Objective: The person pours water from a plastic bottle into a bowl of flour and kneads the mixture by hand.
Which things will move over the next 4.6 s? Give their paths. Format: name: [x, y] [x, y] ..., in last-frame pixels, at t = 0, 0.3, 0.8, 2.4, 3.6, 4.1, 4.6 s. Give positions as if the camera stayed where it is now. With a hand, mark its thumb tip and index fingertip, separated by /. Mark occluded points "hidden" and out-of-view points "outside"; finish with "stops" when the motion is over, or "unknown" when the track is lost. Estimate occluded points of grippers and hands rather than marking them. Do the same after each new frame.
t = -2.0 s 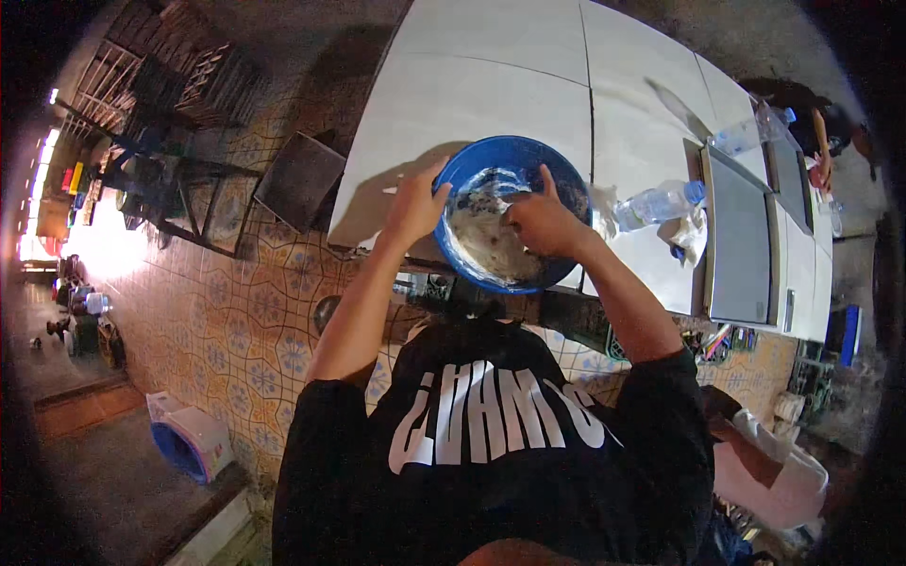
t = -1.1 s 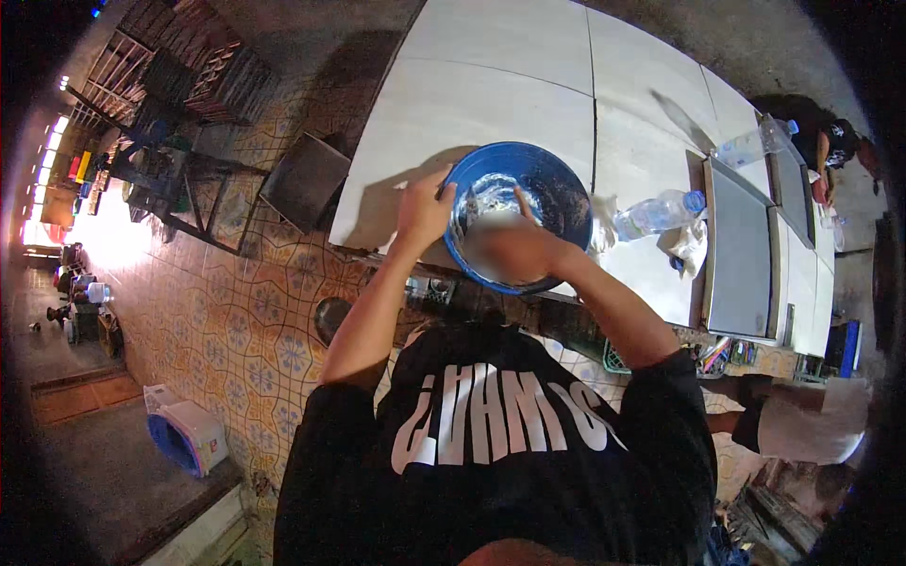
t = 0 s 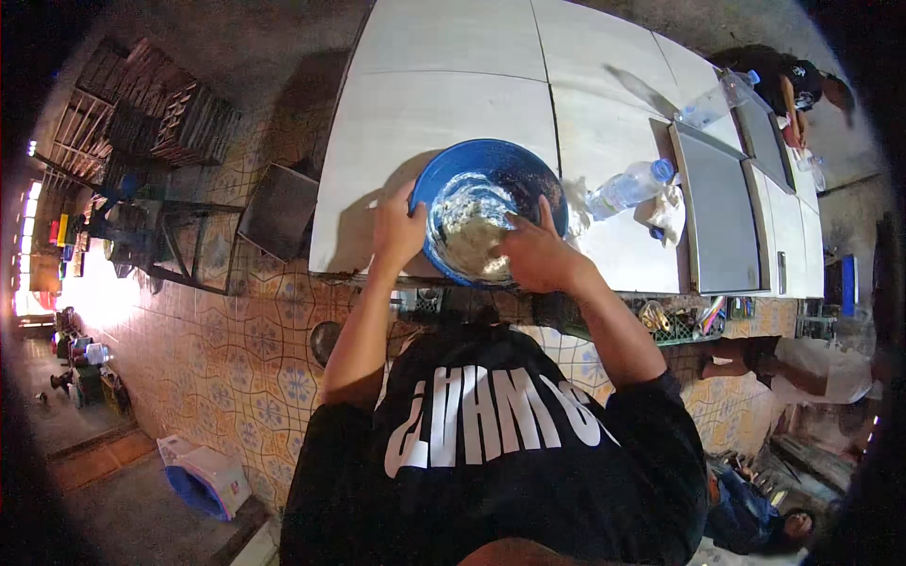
blue plastic bowl: [490, 212] [490, 213] [490, 214] [492, 212] [480, 196] [463, 184] [471, 187]
pale sticky dough: [474, 242] [477, 240] [476, 236] [481, 243] [472, 229] [467, 221] [462, 220]
left hand: [423, 202]/[413, 183] [423, 200]/[414, 180] [424, 203]/[419, 175] [429, 205]/[418, 183] [415, 197]/[401, 176] [399, 200]/[384, 180] [404, 198]/[390, 175]
right hand: [513, 269]/[496, 250] [484, 257]/[489, 230] [496, 237]/[493, 216] [472, 217]/[478, 193] [507, 237]/[487, 213] [519, 230]/[509, 224] [485, 239]/[479, 229]

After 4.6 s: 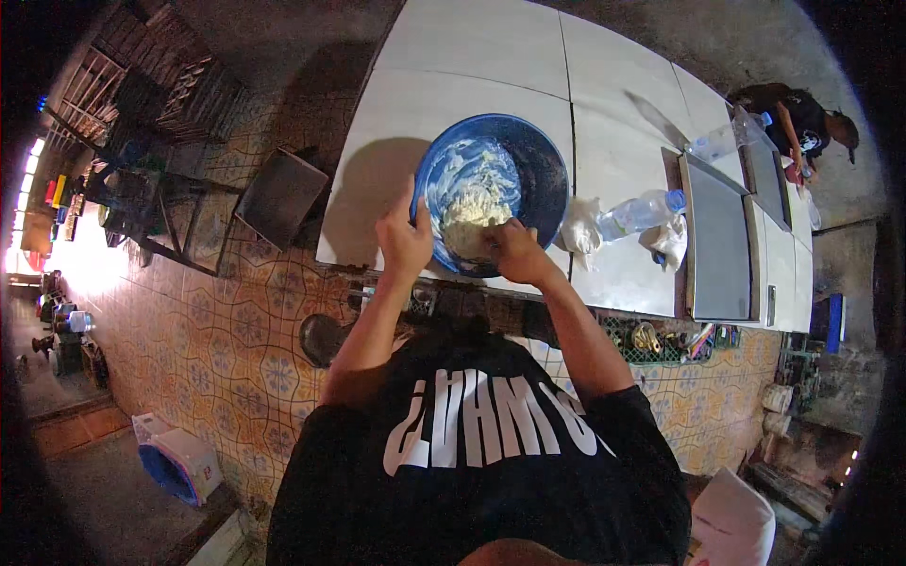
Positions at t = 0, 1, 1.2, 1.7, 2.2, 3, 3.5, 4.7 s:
right hand: [494, 248]/[489, 238] [498, 254]/[481, 231] [490, 250]/[473, 233] [520, 229]/[505, 213] [535, 245]/[516, 228] [481, 257]/[471, 245] [529, 241]/[518, 228] [523, 243]/[504, 230]

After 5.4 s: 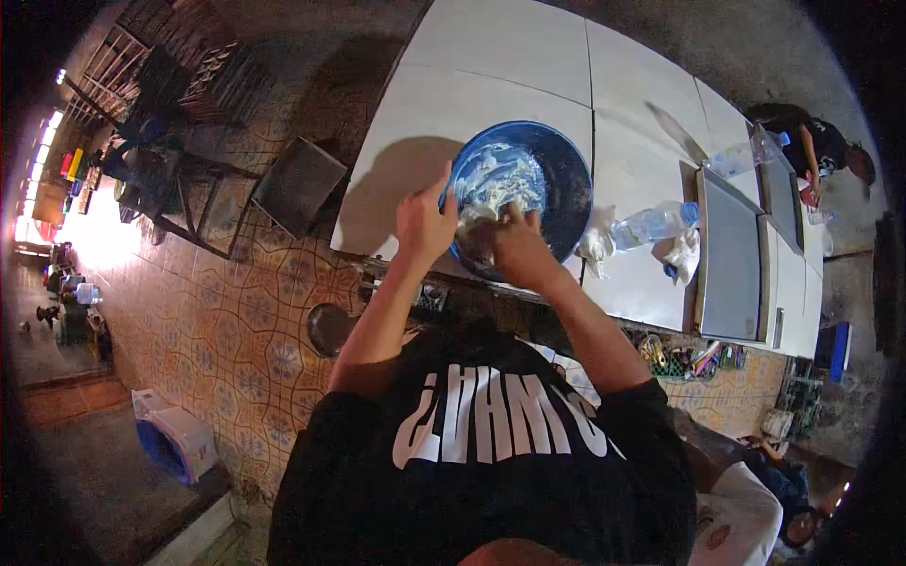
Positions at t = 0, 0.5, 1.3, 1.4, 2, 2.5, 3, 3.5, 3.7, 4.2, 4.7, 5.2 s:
blue plastic bowl: [518, 201] [502, 192] [507, 199] [505, 200] [509, 204] [512, 202] [505, 201] [495, 199] [496, 205] [500, 205] [507, 215] [500, 203]
pale sticky dough: [483, 232] [488, 225] [483, 230] [490, 232] [491, 232] [479, 230] [482, 230] [488, 236] [500, 240] stops
left hand: [452, 191]/[446, 162] [435, 189]/[428, 162] [437, 192]/[430, 165] [437, 191]/[428, 163] [442, 190]/[437, 163] [444, 193]/[438, 166] [442, 188]/[434, 161] [433, 192]/[428, 169] [432, 192]/[429, 169] [437, 193]/[428, 171] [442, 194]/[437, 170] [437, 194]/[428, 172]
right hand: [496, 252]/[484, 241] [537, 255]/[520, 235] [526, 256]/[510, 246] [539, 251]/[523, 235] [527, 237]/[517, 210] [475, 262]/[479, 241] [512, 270]/[499, 254] [520, 283]/[528, 271] [538, 291]/[534, 276] [527, 264]/[535, 221] [535, 275]/[535, 232] [534, 253]/[540, 223]

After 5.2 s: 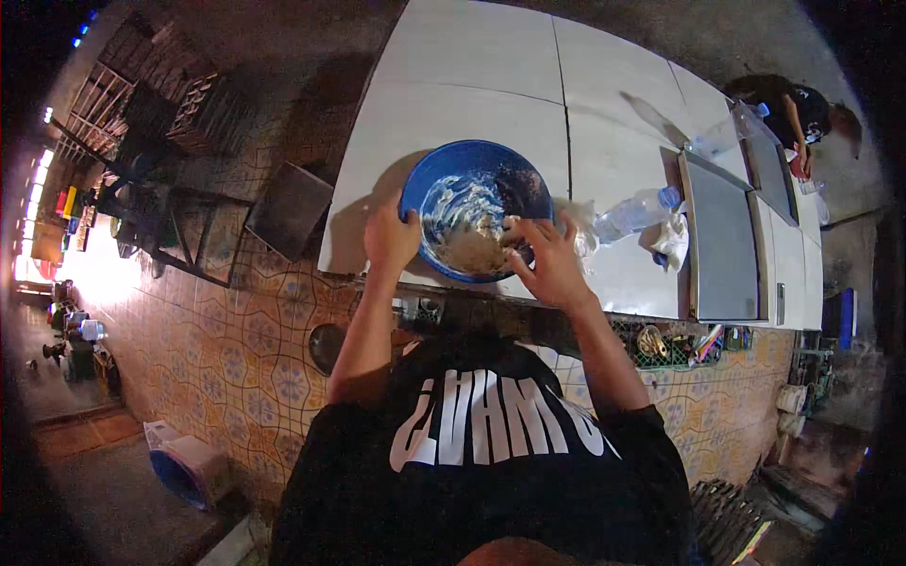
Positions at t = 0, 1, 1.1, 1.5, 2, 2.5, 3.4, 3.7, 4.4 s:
small clear plastic bag of flour: [579, 226] [579, 226] [579, 226] [575, 230] [578, 211] [501, 216] [461, 201] [462, 203] [467, 214]
left hand: [413, 210]/[401, 189] [527, 199]/[527, 183] [559, 211]/[558, 196] [561, 218]/[563, 216] [563, 190]/[566, 183] [487, 196]/[496, 192] [473, 207]/[476, 183] [478, 211]/[483, 186] [476, 216]/[484, 191]
right hand: [511, 257]/[514, 227] [598, 269]/[601, 257] [601, 272]/[604, 261] [601, 281]/[605, 267] [593, 281]/[601, 259] [560, 246]/[571, 222] [538, 225]/[548, 208] [534, 226]/[546, 207] [533, 236]/[556, 207]

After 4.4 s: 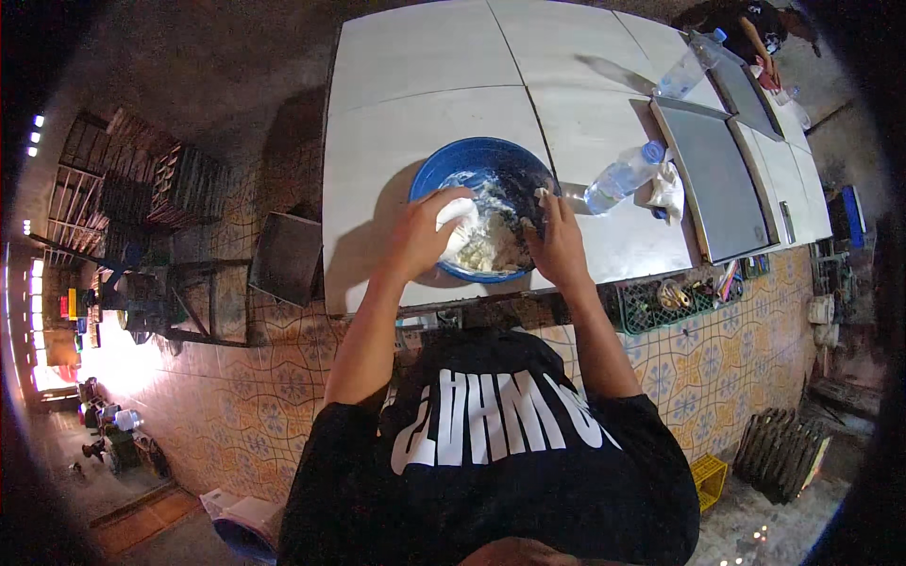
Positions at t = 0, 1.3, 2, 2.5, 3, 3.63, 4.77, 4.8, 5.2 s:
blue plastic bowl: [481, 209] [503, 208] stops
small clear plastic bag of flour: [457, 224] [480, 223] [466, 216] [418, 240] [419, 241] [406, 239] [398, 239] stops
left hand: [467, 222]/[468, 195] [486, 227]/[489, 201] [471, 220]/[472, 192] [411, 232]/[409, 209] [401, 229]/[398, 221] [389, 229]/[380, 211] [452, 244]/[451, 210] [452, 244]/[451, 210] [456, 241]/[457, 206]
right hand: [529, 226]/[544, 191] [536, 246]/[543, 205] [545, 250]/[549, 205] [534, 247]/[533, 206] [536, 248]/[529, 208] [544, 253]/[530, 226] [519, 239]/[510, 233] [522, 236]/[514, 231] [531, 237]/[530, 233]

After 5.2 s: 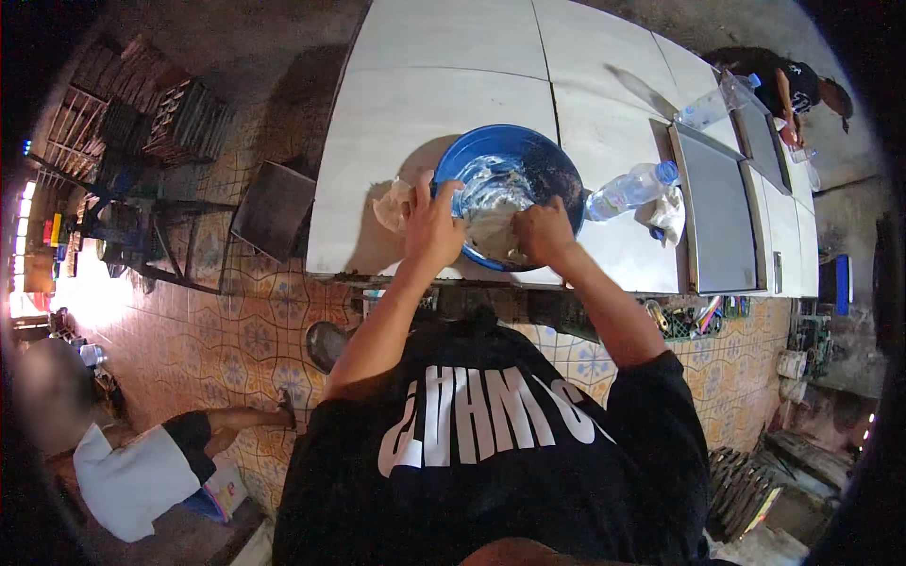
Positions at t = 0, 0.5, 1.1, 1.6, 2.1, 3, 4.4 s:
right hand: [526, 231]/[526, 226] [524, 250]/[530, 237] [537, 230]/[531, 217] [537, 248]/[536, 224] [498, 245]/[493, 230] [510, 264]/[501, 252] [511, 256]/[512, 248]

